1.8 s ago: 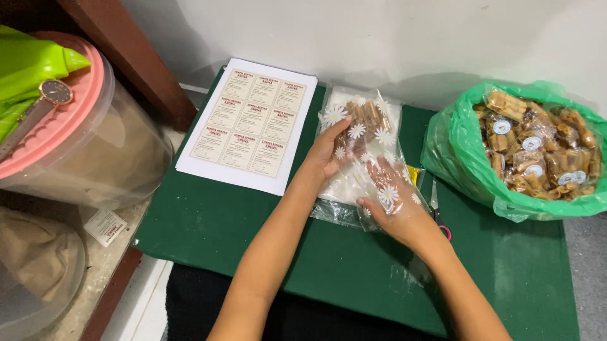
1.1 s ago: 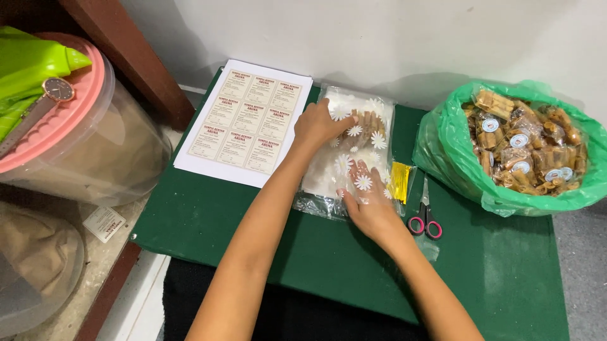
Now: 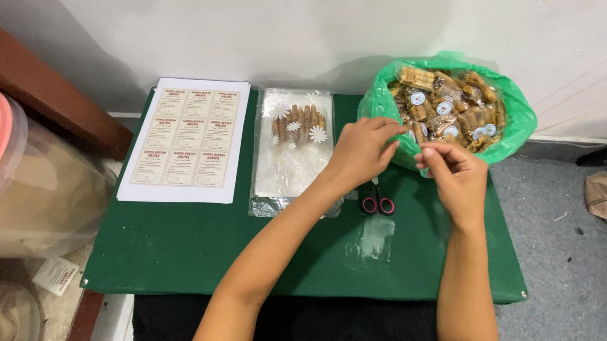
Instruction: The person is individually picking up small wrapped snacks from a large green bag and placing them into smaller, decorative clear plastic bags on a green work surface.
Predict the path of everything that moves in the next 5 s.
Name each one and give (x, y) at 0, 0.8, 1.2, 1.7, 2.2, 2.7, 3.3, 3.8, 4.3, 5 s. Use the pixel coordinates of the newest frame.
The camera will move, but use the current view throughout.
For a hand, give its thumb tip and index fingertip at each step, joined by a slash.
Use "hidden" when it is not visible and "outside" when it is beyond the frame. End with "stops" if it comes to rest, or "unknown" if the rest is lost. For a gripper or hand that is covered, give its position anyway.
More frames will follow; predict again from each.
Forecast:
wrapped snack packet with round sticker: (418, 134) (422, 135) (433, 119) (363, 160) (329, 186) (345, 199) (323, 213) (307, 203) (298, 191) (301, 161)
left hand: (396, 142)/(404, 132) (401, 131)/(398, 137) (417, 113)/(422, 105) (358, 167)/(362, 149) (322, 199)/(327, 198) (290, 191)/(296, 183) (295, 196)/(295, 188) (295, 190)/(292, 185) stops
right hand: (427, 150)/(423, 145) (428, 138)/(432, 143) (444, 114)/(441, 120) (376, 164)/(384, 146) (345, 202)/(346, 200) (358, 214)/(362, 219) (340, 225)/(340, 225) (320, 214)/(320, 213) (311, 206)/(305, 204) (305, 200)/(306, 183)

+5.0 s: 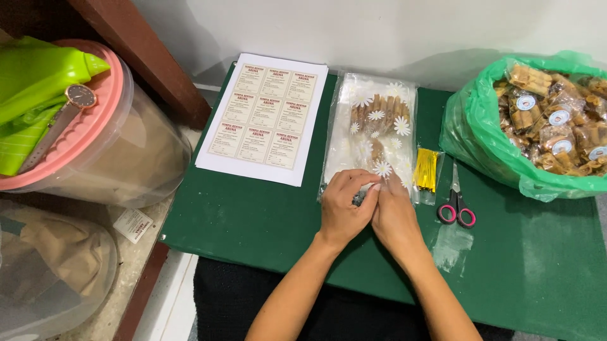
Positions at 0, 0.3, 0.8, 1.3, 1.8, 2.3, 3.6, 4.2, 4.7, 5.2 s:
wrapped snack packet with round sticker: (377, 154) (398, 152) (400, 151) (401, 145) (405, 145) (406, 141) (402, 131) (408, 131) hidden hidden
left hand: (376, 184)/(380, 179) (376, 185)/(381, 179) (383, 188)/(388, 183) (381, 187)/(390, 181) (386, 193)/(396, 189) (385, 192)/(396, 187) (386, 194)/(398, 190) (390, 195)/(400, 189) (455, 184)/(461, 174) (529, 141)/(539, 141)
right hand: (375, 196)/(378, 179) (389, 189)/(391, 172) (384, 194)/(388, 175) (380, 199)/(379, 183) (383, 194)/(385, 177) (390, 176)/(403, 152) (383, 192)/(386, 190) (385, 191)/(392, 173) (466, 200)/(463, 190) (586, 149)/(578, 142)

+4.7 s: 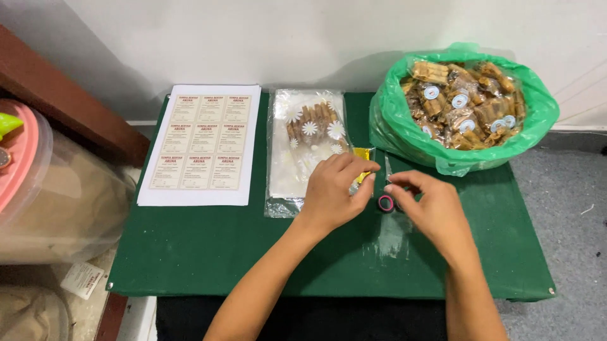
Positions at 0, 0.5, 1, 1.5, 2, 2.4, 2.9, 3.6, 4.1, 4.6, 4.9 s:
wrapped snack packet with round sticker: (464, 122) (466, 126) (463, 123) (422, 131) (362, 173) (365, 176) (354, 206) (342, 198) (327, 165) (337, 151) (336, 145)
left hand: (372, 177)/(376, 167) (437, 126)/(444, 125) (451, 110)/(452, 113) (423, 121)/(427, 103) (367, 187)/(378, 180) (341, 195)/(347, 184) (329, 191)/(333, 185) (338, 187)/(342, 181) stops
right hand: (390, 189)/(386, 181) (484, 126)/(477, 120) (467, 126)/(471, 113) (425, 139)/(425, 131) (374, 181)/(364, 181) (384, 184)/(374, 186) (375, 215)/(369, 208) (356, 215)/(344, 208) (331, 200)/(329, 186) (322, 191)/(325, 180) (320, 193)/(325, 183)

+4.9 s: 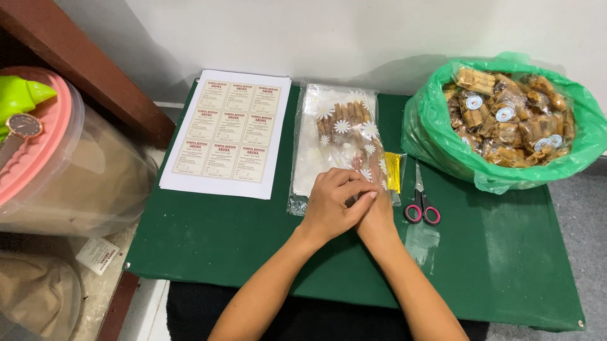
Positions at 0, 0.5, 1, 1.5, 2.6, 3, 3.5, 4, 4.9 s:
wrapped snack packet with round sticker: hidden hidden hidden hidden (519, 157) (518, 154) (491, 125) (407, 172) (395, 229)
left hand: (372, 193)/(375, 190) (373, 193)/(376, 189) (374, 194)/(378, 191) (374, 196)/(378, 191) (507, 157)/(501, 164) (505, 155)/(500, 166) (465, 120)/(467, 113) (393, 173)/(396, 152) (364, 195)/(366, 194)
right hand: (345, 194)/(351, 184) (346, 187)/(352, 167) (355, 179)/(353, 170) (347, 209)/(353, 189) (521, 166)/(516, 158) (524, 157)/(519, 156) (527, 131)/(526, 114) (427, 179)/(433, 169) (411, 241)/(415, 239)

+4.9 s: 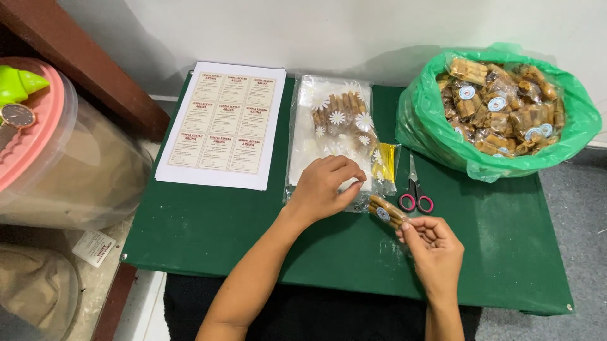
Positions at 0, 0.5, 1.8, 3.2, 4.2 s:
wrapped snack packet with round sticker: (389, 215) (364, 192) (352, 160) (349, 143) (345, 141)
right hand: (404, 226)/(409, 224) (382, 204)/(369, 199) (358, 212)/(355, 188) (341, 185)/(345, 187) (337, 175)/(340, 164)

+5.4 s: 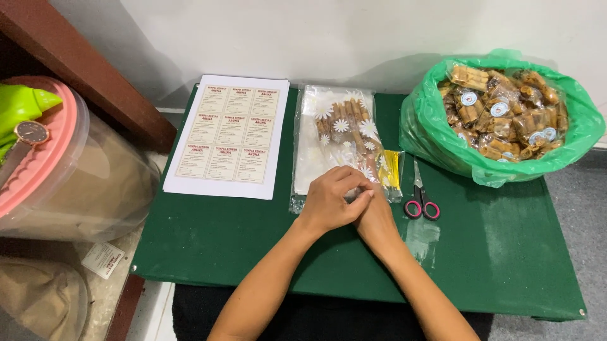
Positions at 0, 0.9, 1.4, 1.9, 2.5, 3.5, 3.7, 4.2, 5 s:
wrapped snack packet with round sticker: hidden (501, 146) (501, 152) (469, 147) (409, 212) (362, 203) (353, 181) (355, 159) (358, 157)
left hand: (369, 191)/(370, 190) (496, 154)/(489, 156) (490, 154)/(485, 154) (458, 146)/(460, 136) (366, 208)/(367, 186) (348, 197)/(351, 195) stops
right hand: (339, 201)/(345, 192) (508, 158)/(504, 141) (494, 167)/(500, 153) (490, 159)/(494, 137) (428, 216)/(430, 194) (371, 213)/(361, 207) (357, 206)/(352, 197) (351, 190)/(345, 171) (348, 191)/(345, 175)

